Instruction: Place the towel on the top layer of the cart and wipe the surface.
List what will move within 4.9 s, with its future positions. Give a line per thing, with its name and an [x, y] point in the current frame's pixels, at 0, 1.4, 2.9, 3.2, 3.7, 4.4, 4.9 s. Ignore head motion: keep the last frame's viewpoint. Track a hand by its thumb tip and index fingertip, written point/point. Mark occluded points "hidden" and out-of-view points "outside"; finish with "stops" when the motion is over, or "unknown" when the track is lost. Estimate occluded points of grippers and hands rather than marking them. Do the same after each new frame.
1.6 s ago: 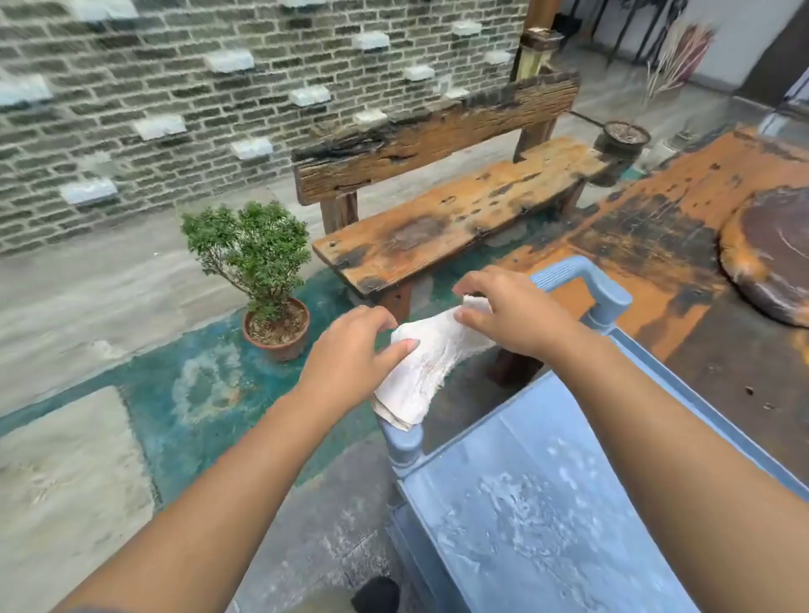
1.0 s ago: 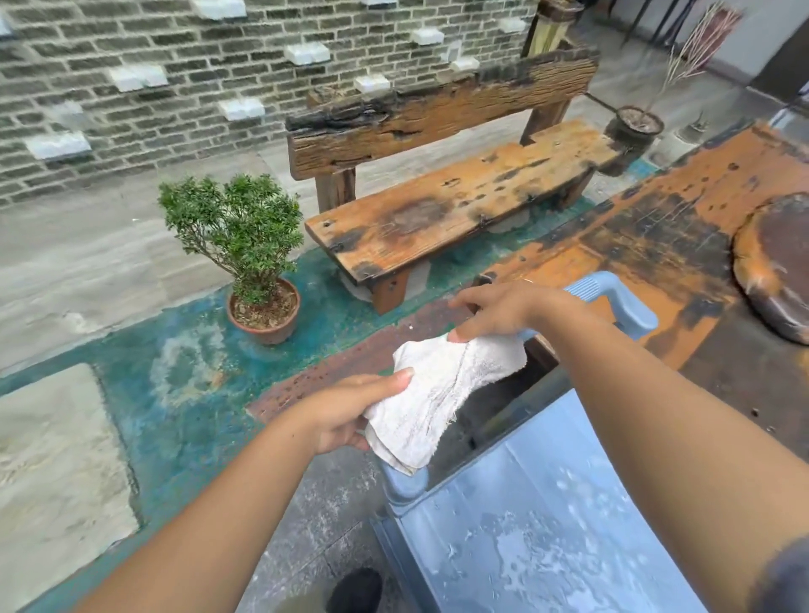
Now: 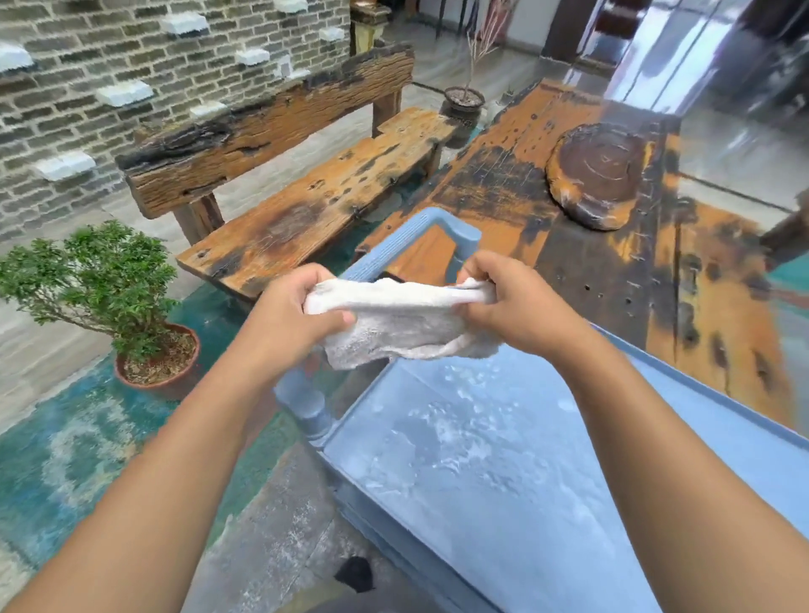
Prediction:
white towel: [402, 321] [429, 475] [425, 479] [454, 415] [532, 333] [463, 448] [458, 475]
left hand: [354, 318]/[344, 302] [418, 416]/[409, 395] [508, 301]/[513, 296] [507, 302]/[509, 299] [508, 299]/[510, 281] [508, 301]/[509, 283] [511, 341]/[518, 317]
right hand: [473, 307]/[465, 291] [477, 494]/[478, 462] [408, 497]/[386, 465] [424, 433]/[416, 391] [502, 331]/[499, 305] [418, 456]/[426, 419] [417, 489]/[428, 438]

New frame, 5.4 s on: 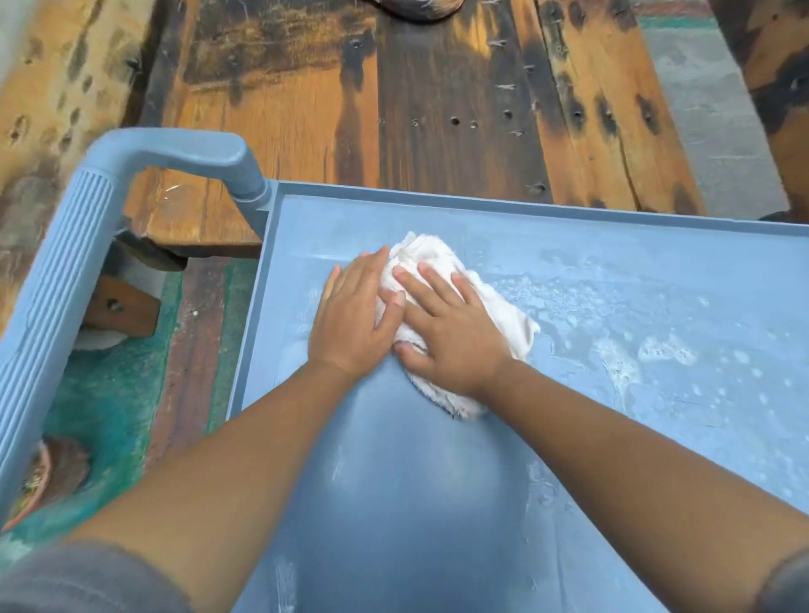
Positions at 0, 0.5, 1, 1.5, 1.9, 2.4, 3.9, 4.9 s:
white towel: [453, 322] [450, 258] [495, 504] [518, 523] [539, 334] [525, 268] [569, 332] [616, 476]
left hand: [393, 293]/[382, 250] [407, 294]/[387, 240] [396, 275]/[379, 232] [465, 312]/[433, 266] [479, 322]/[459, 270] [478, 317]/[458, 268] [525, 339]/[513, 292] [514, 339]/[509, 298]
right hand: [400, 343]/[390, 292] [407, 281]/[390, 237] [443, 513]/[445, 445] [464, 538]/[463, 465] [487, 358]/[474, 305] [488, 291]/[469, 242] [521, 326]/[532, 277] [556, 460]/[587, 404]

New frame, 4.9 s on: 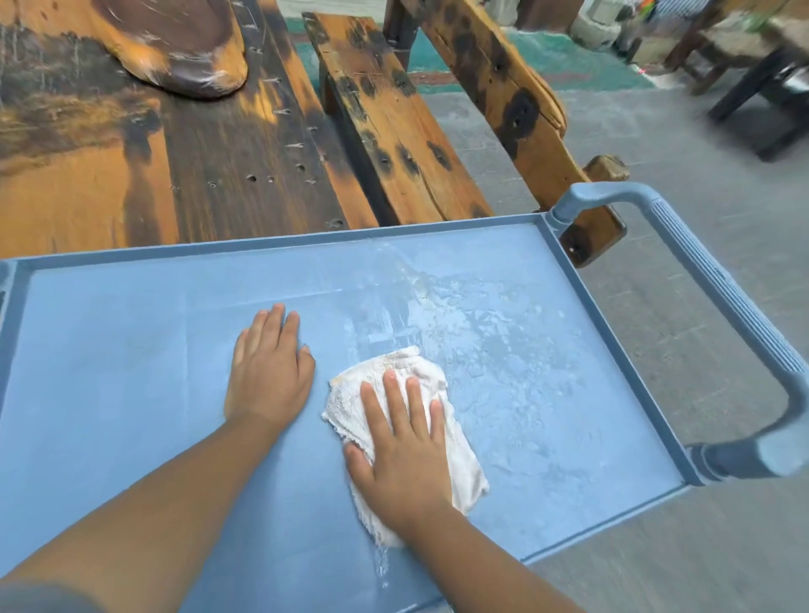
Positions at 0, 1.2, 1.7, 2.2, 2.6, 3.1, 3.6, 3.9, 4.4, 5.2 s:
white towel: [402, 440] [375, 291] [526, 272] [456, 280] [375, 332] [405, 377] [532, 299] [502, 298] [404, 440] [518, 272]
left hand: [299, 351]/[289, 316] [345, 343]/[334, 311] [368, 342]/[354, 311] [358, 341]/[343, 311] [330, 324]/[301, 293] [346, 338]/[333, 322] [354, 337]/[332, 315] [347, 339]/[334, 314] [338, 339]/[331, 316] [334, 348]/[323, 323]
right hand: [351, 445]/[369, 387] [339, 283]/[350, 246] [494, 251]/[513, 230] [422, 264]/[434, 234] [333, 327]/[342, 285] [357, 370]/[370, 322] [498, 280]/[515, 253] [468, 278]/[484, 252] [350, 445]/[363, 383] [493, 249]/[514, 230]

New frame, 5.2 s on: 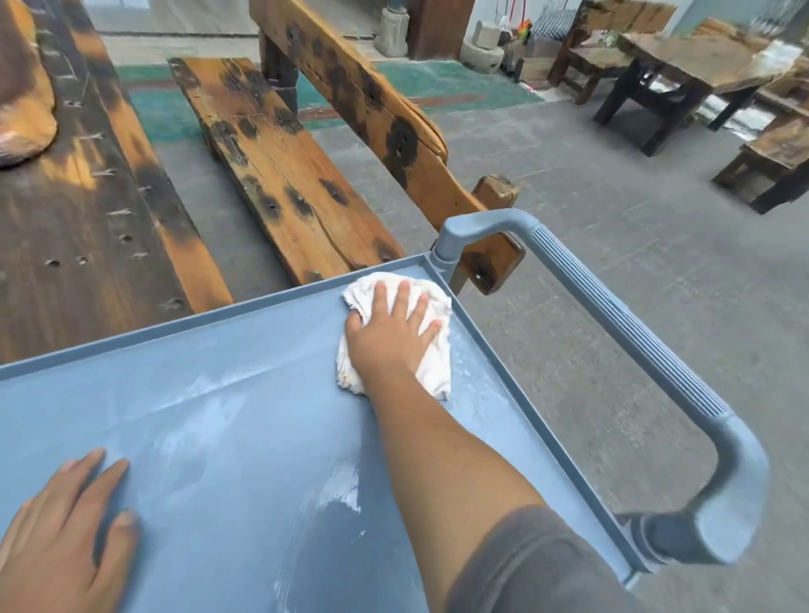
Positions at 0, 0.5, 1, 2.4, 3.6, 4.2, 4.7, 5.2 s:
white towel: [396, 336] [397, 334] [412, 363] [490, 469] outside [579, 559] outside outside
left hand: [122, 515]/[119, 470] [105, 521]/[107, 471] [122, 515]/[110, 467] [129, 518]/[115, 465] [129, 511]/[116, 460] [176, 496]/[164, 443] [159, 516]/[147, 461] outside
right hand: [358, 315]/[384, 286] [359, 341]/[372, 287] [376, 370]/[401, 313] [445, 458]/[469, 393] outside [532, 570]/[564, 485] outside outside

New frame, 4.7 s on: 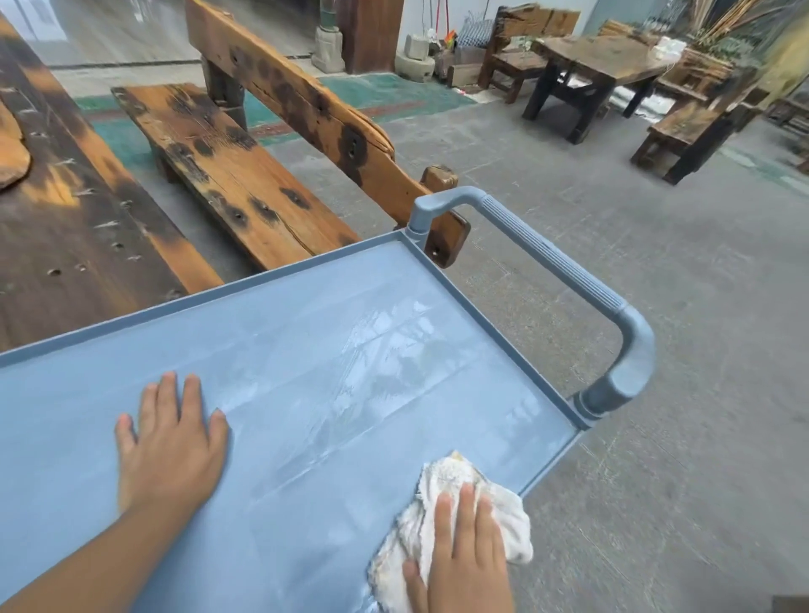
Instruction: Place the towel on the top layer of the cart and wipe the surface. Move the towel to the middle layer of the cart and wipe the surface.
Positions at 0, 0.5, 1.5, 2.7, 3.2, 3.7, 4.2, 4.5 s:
white towel: [449, 537] outside outside outside outside outside outside outside
left hand: [215, 418]/[193, 390] [166, 494]/[163, 491] outside outside outside outside outside outside
right hand: [413, 535]/[444, 515] outside outside outside outside outside outside outside

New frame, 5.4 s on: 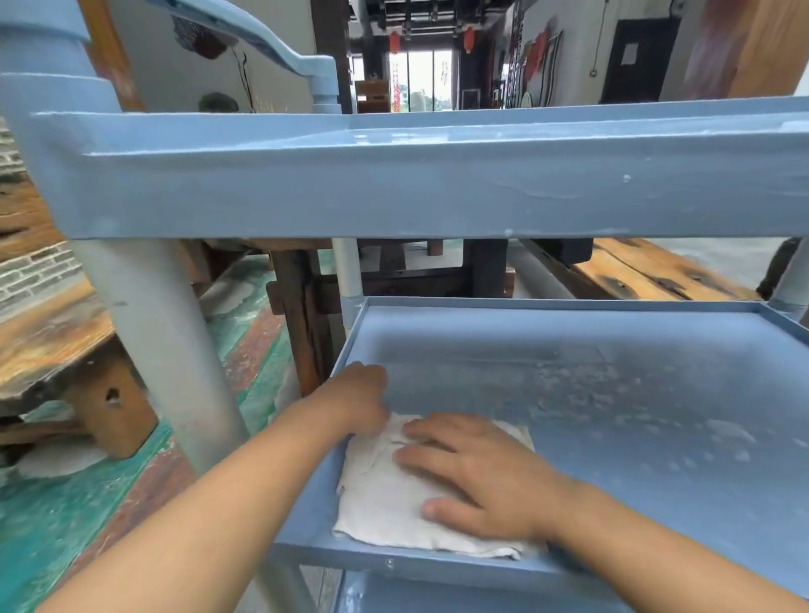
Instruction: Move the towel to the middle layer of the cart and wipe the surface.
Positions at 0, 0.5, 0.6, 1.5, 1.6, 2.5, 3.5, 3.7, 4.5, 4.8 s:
white towel: [430, 484] [431, 466] [437, 427] [471, 360] [475, 383] [521, 486] [527, 336] [529, 337] [602, 481] [599, 483]
left hand: [380, 403]/[382, 379] [390, 351]/[393, 374] [391, 353]/[393, 375] [394, 376]/[395, 363] [395, 376]/[395, 362] [404, 383]/[387, 386] [457, 383]/[452, 367] [458, 385]/[452, 366] [453, 379]/[447, 365] [493, 362]/[500, 365]
right hand: [425, 503]/[402, 453] [400, 507]/[363, 455] [401, 457]/[373, 412] [431, 362]/[426, 338] [432, 391]/[421, 361] [488, 525]/[446, 477] [490, 333]/[483, 319] [492, 331]/[487, 321] [556, 502]/[527, 448] [552, 501]/[523, 446]

